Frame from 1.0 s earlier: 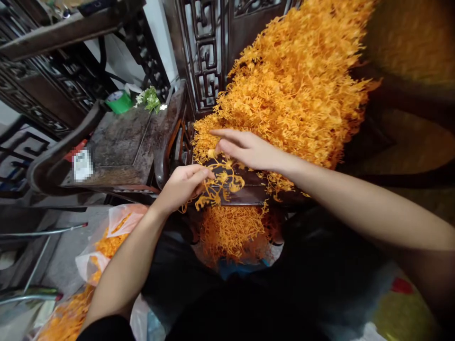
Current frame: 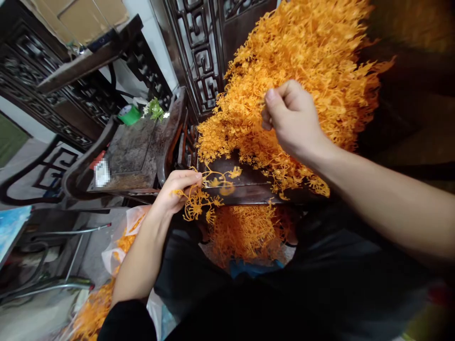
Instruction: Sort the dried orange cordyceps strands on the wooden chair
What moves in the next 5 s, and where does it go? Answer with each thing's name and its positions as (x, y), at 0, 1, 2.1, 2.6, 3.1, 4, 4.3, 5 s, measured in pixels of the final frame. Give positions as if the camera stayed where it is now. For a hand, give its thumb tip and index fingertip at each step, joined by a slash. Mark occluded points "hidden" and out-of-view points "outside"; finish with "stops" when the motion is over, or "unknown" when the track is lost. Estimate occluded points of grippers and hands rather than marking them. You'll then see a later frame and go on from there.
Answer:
orange branched cordyceps sprig: (203, 190) (196, 186) (191, 176) (152, 161) (214, 161) (213, 169) (181, 159) (180, 174)
left hand: (207, 175)/(200, 187) (194, 169)/(186, 183) (177, 153)/(178, 169) (145, 141)/(154, 158) (199, 140)/(207, 154) (212, 148)/(213, 153) (171, 138)/(179, 152) (165, 159)/(170, 171)
right hand: (256, 101)/(256, 115) (248, 108)/(253, 126) (220, 161)/(218, 164) (237, 168)/(249, 175) (230, 150)/(242, 159) (217, 167)/(226, 176) (226, 175)/(235, 188) (216, 163)/(243, 170)

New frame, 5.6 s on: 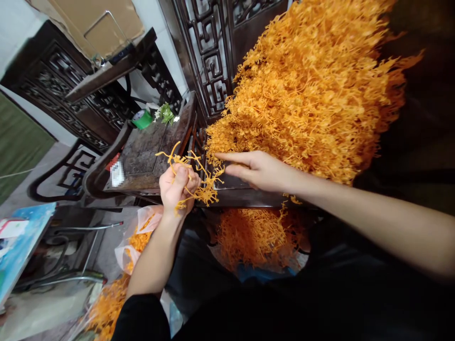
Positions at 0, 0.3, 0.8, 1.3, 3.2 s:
orange branched cordyceps sprig: (195, 178) (179, 173) (202, 174) (197, 165) hidden
left hand: (186, 167)/(187, 178) (169, 153)/(175, 163) (188, 149)/(195, 161) (182, 142)/(190, 151) (266, 256)/(252, 243)
right hand: (223, 171)/(213, 165) (242, 152)/(242, 158) (214, 174)/(206, 165) (235, 153)/(224, 153) (239, 96)/(238, 90)

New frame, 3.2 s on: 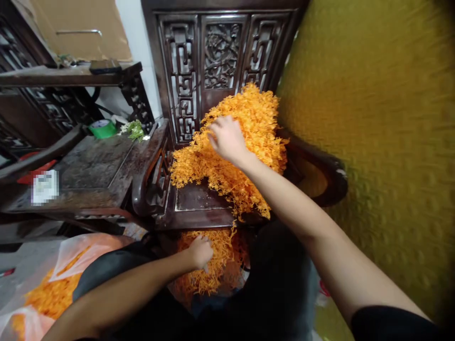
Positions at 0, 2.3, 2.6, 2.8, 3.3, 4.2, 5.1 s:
orange branched cordyceps sprig: hidden hidden (267, 210) (233, 188) (169, 217) (173, 220) (171, 227)
left hand: (221, 276)/(209, 264) (261, 103)/(256, 113) (265, 151)/(259, 152) (243, 183)/(238, 179) (199, 187)/(197, 198) (193, 200)/(187, 215) (185, 190)/(183, 207)

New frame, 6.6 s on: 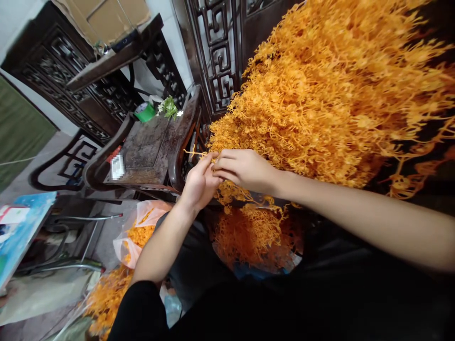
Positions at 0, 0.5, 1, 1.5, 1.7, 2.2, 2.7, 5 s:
orange branched cordyceps sprig: (226, 185) (212, 192) (200, 179) (215, 178) (213, 175) (213, 174) (208, 177) (187, 169)
left hand: (215, 153)/(219, 156) (216, 144)/(209, 154) (190, 134)/(190, 144) (231, 165)/(222, 163) (226, 165)/(217, 167) (227, 176)/(215, 178) (225, 175)/(216, 178) (197, 147)/(190, 155)
right hand: (214, 172)/(212, 173) (225, 179)/(238, 191) (219, 162)/(211, 158) (224, 147)/(225, 132) (225, 147)/(226, 137) (227, 141)/(226, 135) (212, 165)/(212, 164) (219, 167)/(218, 170)

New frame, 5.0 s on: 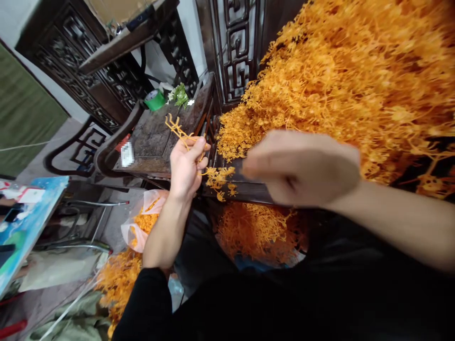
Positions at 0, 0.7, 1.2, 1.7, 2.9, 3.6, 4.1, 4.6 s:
long orange cordyceps sprig: hidden (220, 150) (214, 162) (214, 175) (220, 189) (222, 178) (224, 174) (219, 180)
left hand: (211, 134)/(203, 142) (242, 224)/(265, 222) (228, 157)/(232, 163) (226, 166)/(222, 158) (232, 178)/(226, 180) (236, 173)/(224, 178) (233, 168)/(234, 166) (230, 173)/(228, 174)
right hand: (236, 153)/(234, 157) (227, 160)/(227, 159) (222, 173)/(230, 176) (222, 188)/(216, 172) unknown

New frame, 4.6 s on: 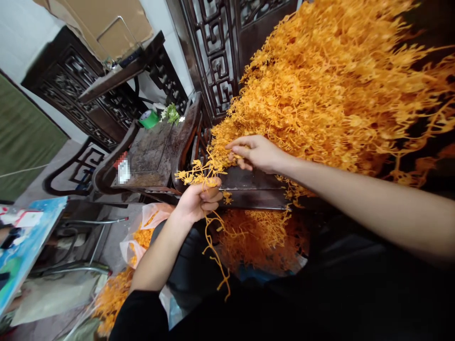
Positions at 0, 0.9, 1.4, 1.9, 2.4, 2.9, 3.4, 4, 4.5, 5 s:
long orange cordyceps sprig: (208, 191) (205, 195) (218, 201) (224, 207) (221, 221) (215, 209) (212, 201) (215, 197) (219, 192) (222, 202)
left hand: (218, 184)/(216, 185) (215, 182)/(216, 186) (236, 204)/(234, 205) (243, 220)/(244, 224) (243, 219)/(239, 223) (239, 211)/(235, 221) (231, 190)/(227, 195) (232, 197)/(231, 199) (216, 186)/(215, 172) (210, 158)/(210, 156)
right hand: (227, 141)/(228, 148) (229, 125)/(234, 135) (218, 162)/(226, 165) (214, 169)/(222, 178) unknown

